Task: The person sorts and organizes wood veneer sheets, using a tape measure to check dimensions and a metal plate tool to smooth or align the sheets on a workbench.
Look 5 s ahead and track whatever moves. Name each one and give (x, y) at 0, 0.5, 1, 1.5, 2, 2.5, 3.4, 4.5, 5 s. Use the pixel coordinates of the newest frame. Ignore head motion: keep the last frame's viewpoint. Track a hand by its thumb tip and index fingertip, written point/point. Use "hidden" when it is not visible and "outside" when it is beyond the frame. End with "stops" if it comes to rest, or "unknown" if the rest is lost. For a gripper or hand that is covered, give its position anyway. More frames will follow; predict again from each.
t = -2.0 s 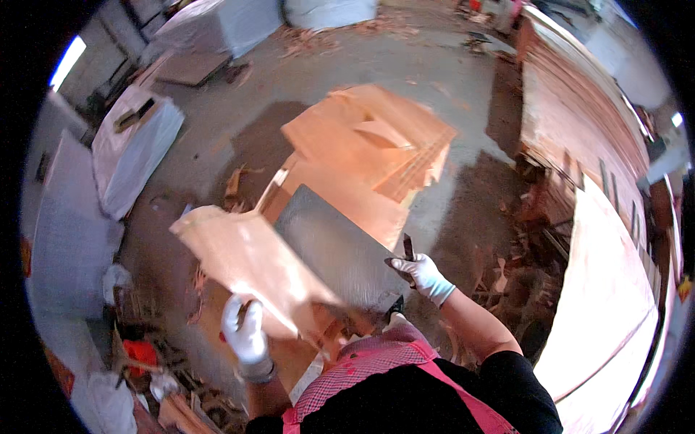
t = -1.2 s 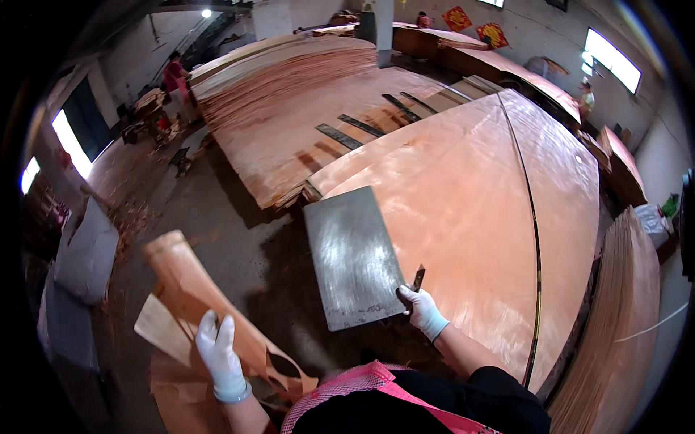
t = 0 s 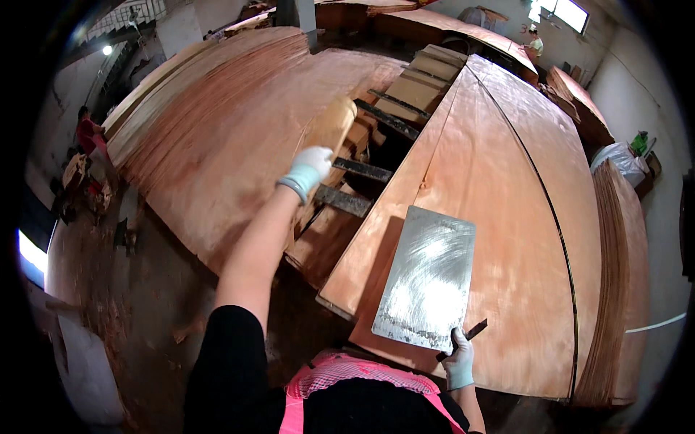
rectangular metal plate: (427, 279) (419, 267) (321, 236) (325, 225) (410, 202) (402, 194) stops
veneer scrap with leaf-shaped cutouts: (329, 141) (330, 152) (332, 128) (332, 128) (332, 128) (332, 128) (325, 143) (481, 241) (449, 228)
slim dark knife: (467, 336) (459, 327) (401, 291) (406, 284) (450, 285) (410, 291) (410, 317) (638, 357) (639, 349)
long white tape strip: (656, 324) (656, 324) (656, 324) (656, 324) (656, 324) (656, 324) (656, 324) (656, 340) (661, 325)
large thin veneer sheet: (510, 233) (510, 233) (510, 233) (499, 242) (514, 234) (503, 239) stops
left hand: (327, 161)/(326, 157) (364, 188)/(360, 179) (290, 249)/(295, 245) (287, 239)/(294, 232) (385, 204)/(390, 199) (358, 197)/(356, 190) (306, 138)/(304, 138) (525, 298)/(535, 284) (638, 328)/(639, 319)
right hand: (456, 328)/(452, 323) (445, 321)/(441, 315) (391, 290)/(396, 290) (401, 289)/(407, 293) (433, 288)/(433, 294) (401, 292)/(403, 290) (401, 314)/(396, 321) (640, 349)/(636, 349) (642, 338)/(638, 336)

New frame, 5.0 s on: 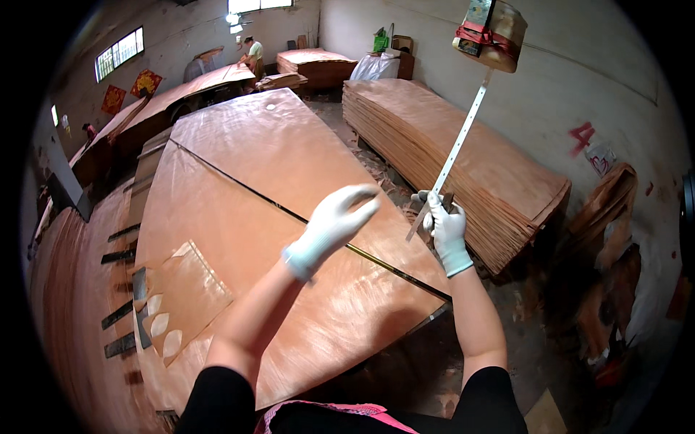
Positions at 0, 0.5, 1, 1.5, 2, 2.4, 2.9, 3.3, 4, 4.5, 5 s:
veneer scrap with leaf-shaped cutouts: (182, 301) (182, 301) (182, 301) (182, 301) (175, 300) (194, 272) (157, 260) (158, 282) (155, 274) stops
slim dark knife: (446, 204) (438, 250) (286, 347) (207, 367) (213, 318) (228, 239) (165, 276) (165, 309) (161, 313) (159, 313) (167, 295)
long white tape strip: (458, 143) (477, 137) (499, 137) stops
short piece of white tape: hidden hidden (291, 345) (168, 404) (116, 419) (115, 387) (110, 330) (116, 287) (152, 248) (154, 247) (160, 261)
left hand: (376, 206)/(375, 193) (414, 188)/(402, 173) (287, 355)/(304, 354) (165, 413)/(173, 413) (117, 424)/(122, 421) (116, 396)/(121, 394) (108, 337)/(115, 339) (116, 296)/(122, 295) (156, 272)/(151, 257) (157, 270)/(151, 257) (159, 283)/(159, 266)
right hand: (433, 192)/(422, 197) (420, 253)/(423, 219) (289, 381)/(274, 300) (194, 361)/(196, 351) (211, 307)/(213, 317) (219, 248)/(227, 250) (168, 278)/(165, 266) (165, 311)/(167, 293) (163, 315)/(162, 304) (162, 315)/(160, 306) (160, 296)/(168, 291)

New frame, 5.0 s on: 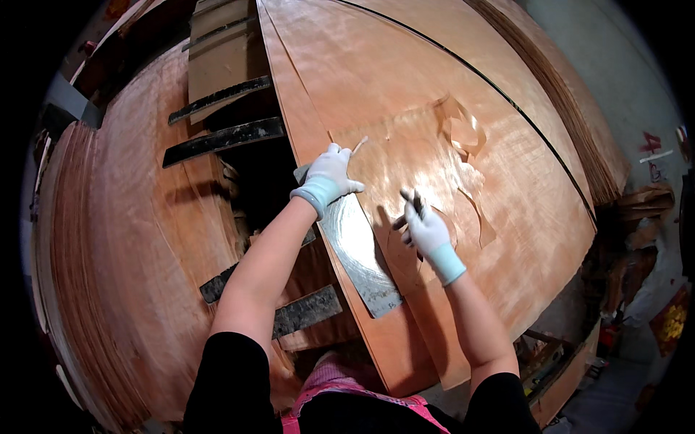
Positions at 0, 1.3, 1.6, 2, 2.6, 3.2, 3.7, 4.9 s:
veneer scrap with leaf-shaped cutouts: (413, 179) (413, 179) (413, 179) (456, 177) (466, 187) stops
slim dark knife: (410, 212) (372, 258) (470, 189) (523, 165) (381, 214) (382, 210) (387, 208) (385, 197)
short piece of white tape: (358, 145) (365, 144) (366, 145) (351, 145) (355, 143) (361, 180) hidden (363, 216)
left hand: (359, 186)/(347, 154) (361, 189)/(349, 157) (357, 189)/(344, 158) (358, 189)/(342, 156) (356, 177)/(338, 158) (354, 186)/(350, 196) (322, 166)/(312, 171) (361, 222)/(359, 232)
right hand: (397, 216)/(396, 201) (374, 275)/(389, 242) (458, 194)/(467, 179) (516, 171)/(527, 166) (383, 210)/(365, 197) (377, 204)/(365, 184) (363, 196)/(366, 190) (374, 210)/(384, 210)

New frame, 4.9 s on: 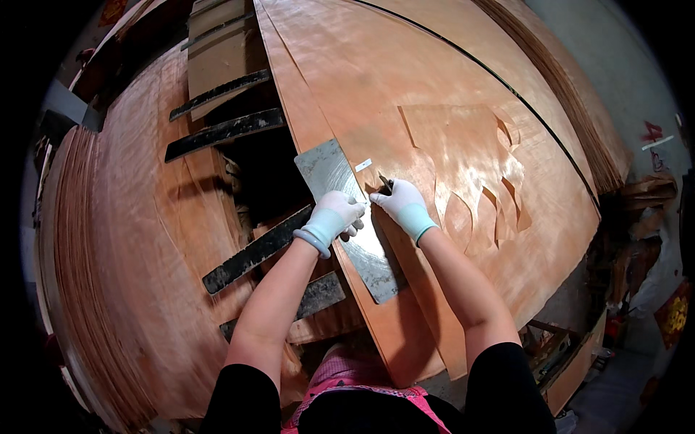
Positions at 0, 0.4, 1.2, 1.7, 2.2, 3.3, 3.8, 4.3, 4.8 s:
veneer scrap with leaf-shaped cutouts: (465, 171) (465, 171) (465, 171) (465, 171) (465, 171) (430, 242) (256, 305) (247, 315) (247, 315)
slim dark knife: (386, 182) (391, 182) (395, 228) (393, 208) (412, 241) (470, 352) (487, 342) (474, 357) (467, 358)
short piece of white tape: (364, 202) (368, 202) (370, 175) (360, 167) (378, 197) stops
large thin veneer sheet: (445, 152) (445, 152) (445, 152) (445, 152) (445, 152) (445, 152) (445, 152) (445, 152) (470, 158)
left hand: (362, 208)/(360, 218) (363, 208)/(360, 218) (373, 176)/(369, 185) (346, 171)/(339, 174) (390, 242)/(393, 250) (404, 232)/(396, 230) (191, 315)/(184, 298) (322, 280)/(276, 265) (334, 294)/(332, 285)
right hand: (375, 196)/(385, 196) (386, 191)/(391, 186) (391, 225)/(374, 198) (382, 204)/(371, 177) (403, 235)/(399, 207) (463, 351)/(463, 330) (484, 347)/(482, 332) (473, 360)/(468, 347) (462, 363)/(459, 351)

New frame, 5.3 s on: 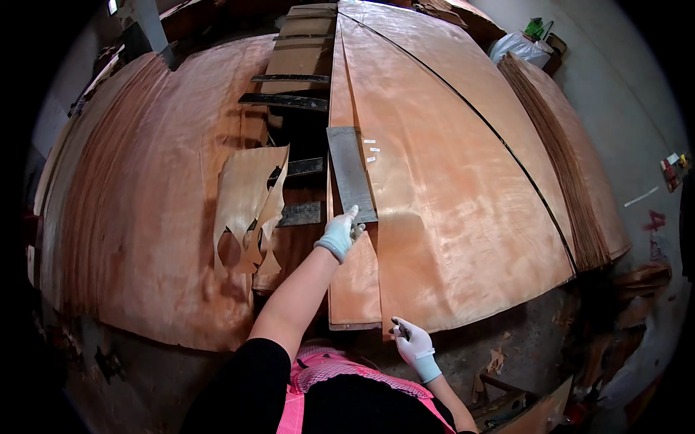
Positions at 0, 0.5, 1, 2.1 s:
rectangular metal plate: (352, 175) (282, 221) (257, 385) outside
slim dark knife: (401, 329) (415, 317) (412, 330) hidden
large thin veneer sheet: (456, 168) (445, 187) stops
left hand: (356, 208)/(356, 214) (234, 269)/(242, 266) (285, 420)/(282, 414) outside
right hand: (397, 331)/(395, 320) (409, 319)/(409, 308) (415, 332)/(396, 313) (384, 305)/(369, 280)

